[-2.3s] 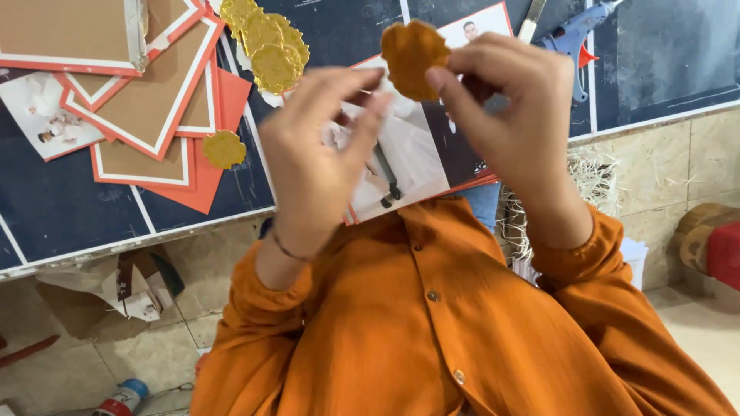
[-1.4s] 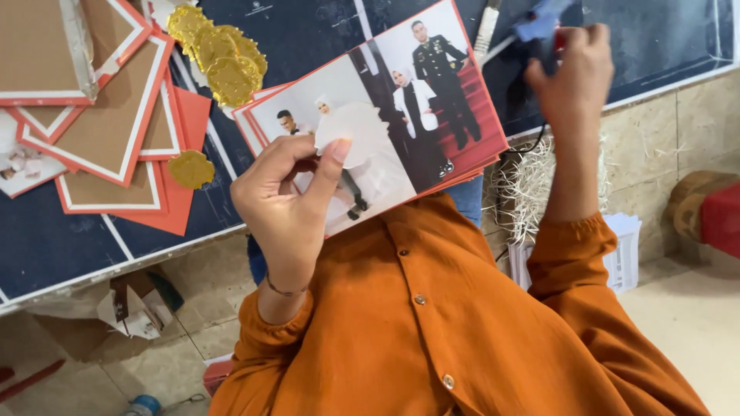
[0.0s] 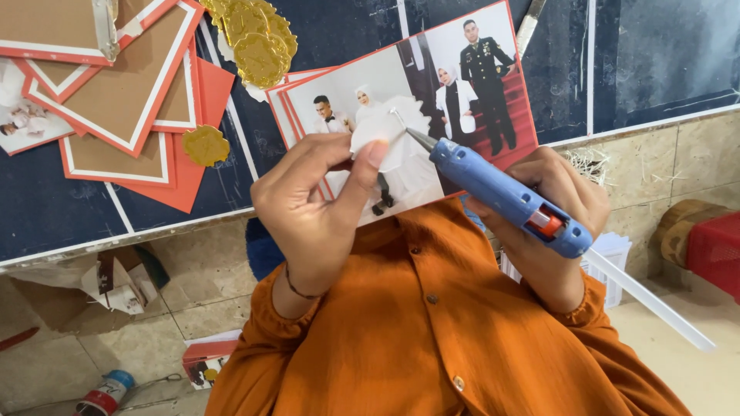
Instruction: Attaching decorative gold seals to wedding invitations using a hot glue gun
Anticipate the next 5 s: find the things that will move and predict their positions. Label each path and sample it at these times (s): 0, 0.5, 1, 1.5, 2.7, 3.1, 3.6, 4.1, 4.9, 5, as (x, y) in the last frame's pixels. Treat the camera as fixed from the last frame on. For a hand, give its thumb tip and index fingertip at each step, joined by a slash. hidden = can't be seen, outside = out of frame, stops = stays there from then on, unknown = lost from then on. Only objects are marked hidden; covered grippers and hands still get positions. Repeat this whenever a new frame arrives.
blue hot glue gun: (503, 194) (513, 197) (503, 179) (563, 161) (549, 47) stops
scalloped gold seal: (390, 133) (380, 128) (376, 132) (371, 118) (454, 68) (433, 99) (422, 127) (415, 129) stops
left hand: (376, 145)/(368, 161) (365, 138)/(358, 156) (367, 143)/(360, 158) (354, 130)/(344, 151) (429, 162)/(418, 142) (408, 175)/(408, 154) (391, 142)/(384, 142) (389, 136)/(382, 152) stops
right hand: (464, 196)/(513, 192) (470, 195)/(515, 193) (465, 182)/(509, 176) (530, 147)/(562, 156) (473, 87)/(487, 91) (460, 107)/(463, 106) (448, 132)/(452, 132) (435, 129)/(449, 136) (430, 133)/(450, 144) (430, 134)/(451, 145)

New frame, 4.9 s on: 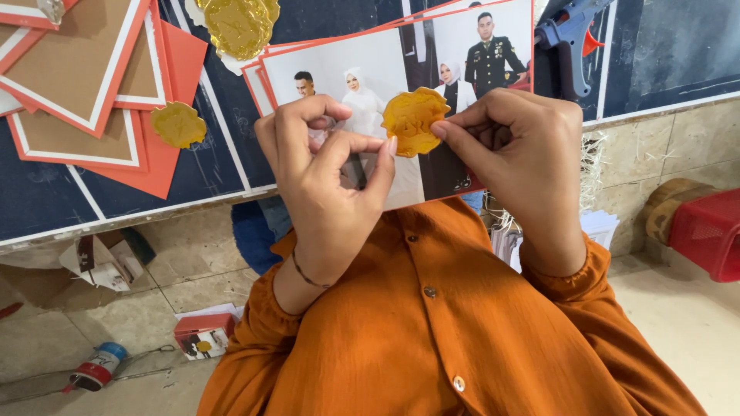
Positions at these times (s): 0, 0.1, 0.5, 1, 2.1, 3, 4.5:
left hand: (389, 131)/(378, 150) (389, 129)/(379, 150) (388, 131)/(377, 153) (389, 131)/(378, 154) (393, 138)/(363, 162) (534, 99)/outside unknown
right hand: (433, 121)/(455, 134) (432, 121)/(456, 135) (430, 122)/(458, 138) (432, 121)/(458, 139) (436, 119)/(425, 95) (564, 87)/(574, 72) outside

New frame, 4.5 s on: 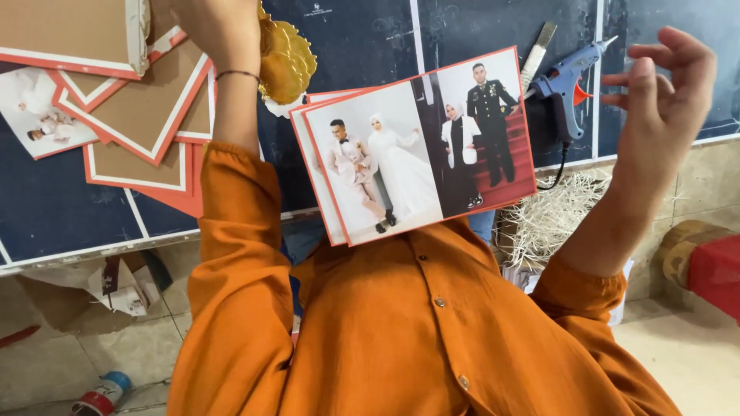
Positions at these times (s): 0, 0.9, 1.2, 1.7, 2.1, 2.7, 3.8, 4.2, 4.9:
blue hot glue gun: (567, 76) (567, 76) (567, 76) (563, 78) (561, 79) (575, 203) (520, 215) (542, 198) (572, 185)
scalloped gold seal: hidden (421, 132) (434, 132) (463, 156) (432, 138) (445, 151) (415, 135) (431, 149) (413, 133)
right hand: (645, 59)/(656, 38) (442, 127)/(452, 114) (463, 142)/(470, 127) (553, 110)/(544, 106) (560, 114)/(587, 96) (543, 213)/(577, 187) (489, 214)/(530, 218) (500, 200)/(542, 202) (539, 169)/(574, 183)

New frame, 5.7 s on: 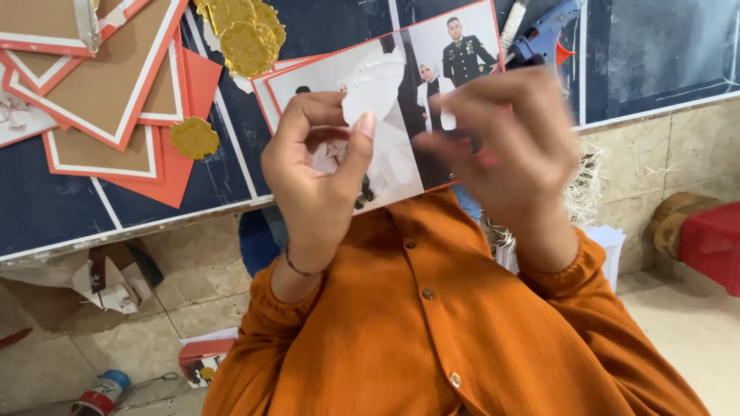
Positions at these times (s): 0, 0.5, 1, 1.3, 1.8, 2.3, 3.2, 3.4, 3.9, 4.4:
scalloped gold seal: (375, 83) (445, 51) (410, 107) (402, 119) stops
left hand: (368, 116)/(350, 125) (392, 147)/(385, 137) (369, 134)/(366, 127) (369, 129)/(364, 137) (370, 131)/(365, 147) (371, 131)/(364, 149) (373, 131)/(364, 150) (373, 132)/(364, 149) (375, 131)/(366, 146) (382, 136)/(343, 137)
right hand: (445, 100)/(464, 75) (466, 57)/(473, 62) (433, 108)/(439, 109) (426, 115)/(434, 118) (419, 110)/(434, 118) (416, 113)/(434, 122) (415, 114)/(435, 126) (415, 115)/(435, 126) (419, 117)/(437, 128) (424, 106)/(404, 104)

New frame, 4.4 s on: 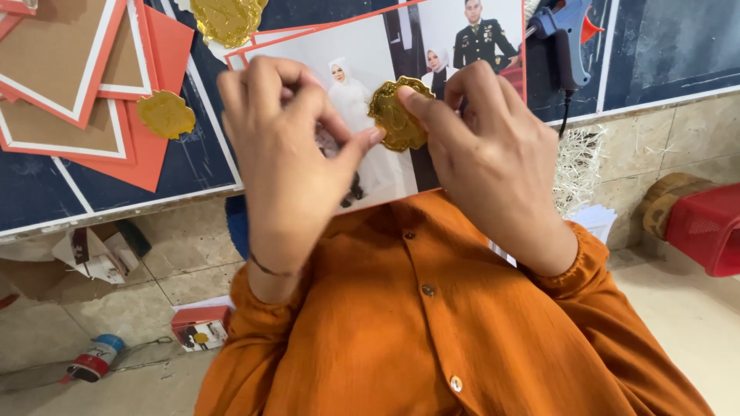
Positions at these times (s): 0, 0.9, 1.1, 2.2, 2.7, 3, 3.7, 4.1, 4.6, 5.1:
blue hot glue gun: (569, 17) (569, 17) (569, 17) (569, 17) (569, 17) (569, 17) (569, 17) (566, 7) (603, 162) (513, 173)
scalloped gold seal: hidden hidden hidden (215, 23) (264, 60) (400, 98) (396, 105) (399, 105) (410, 114) (396, 121)
left hand: (381, 129)/(336, 133) (552, 93)/outside (500, 145)/outside (216, 22)/(180, 18) (210, 51)/(192, 42) (310, 126)/(309, 105) (380, 118)/(367, 138) (385, 115)/(371, 141) (391, 129)/(378, 146) (382, 134)/(368, 153)
right hand: (432, 97)/(408, 94) (552, 79)/(557, 55) (480, 101)/(509, 87) outside (413, 57)/(401, 22) (421, 102)/(444, 123) (591, 63)/(581, 59) (559, 50)/(591, 26) (579, 177)/(603, 128) (491, 195)/(513, 172)

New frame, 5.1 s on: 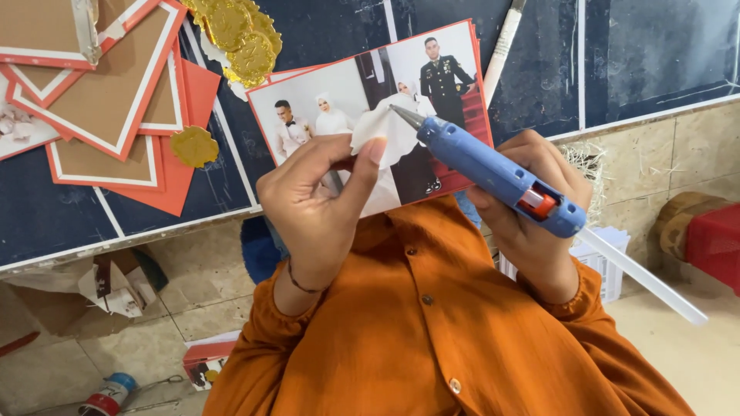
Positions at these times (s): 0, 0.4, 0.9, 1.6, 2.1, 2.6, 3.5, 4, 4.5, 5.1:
blue hot glue gun: (493, 173) (483, 183) (498, 182) (476, 176) (476, 171) (471, 185) (534, 59) stops
scalloped gold seal: (386, 131) (362, 121) (361, 118) (347, 115) (364, 120) (346, 111) (338, 108) (358, 114) (396, 118) (382, 132)
left hand: (374, 140)/(364, 159) (355, 137)/(349, 155) (349, 134)/(344, 156) (335, 133)/(331, 141) (350, 136)/(346, 158) (333, 129)/(326, 147) (333, 133)/(314, 137) (351, 146)/(351, 143) (354, 138)/(352, 140) (348, 145)/(347, 157)
right hand: (472, 190)/(494, 173) (460, 194)/(485, 183) (472, 199)/(495, 182) (458, 183)/(487, 181) (452, 186)/(486, 179) (451, 191)/(485, 191) (545, 67)/(595, 40) (392, 128)/(401, 125) (421, 120)/(430, 119) (402, 126)/(415, 131)

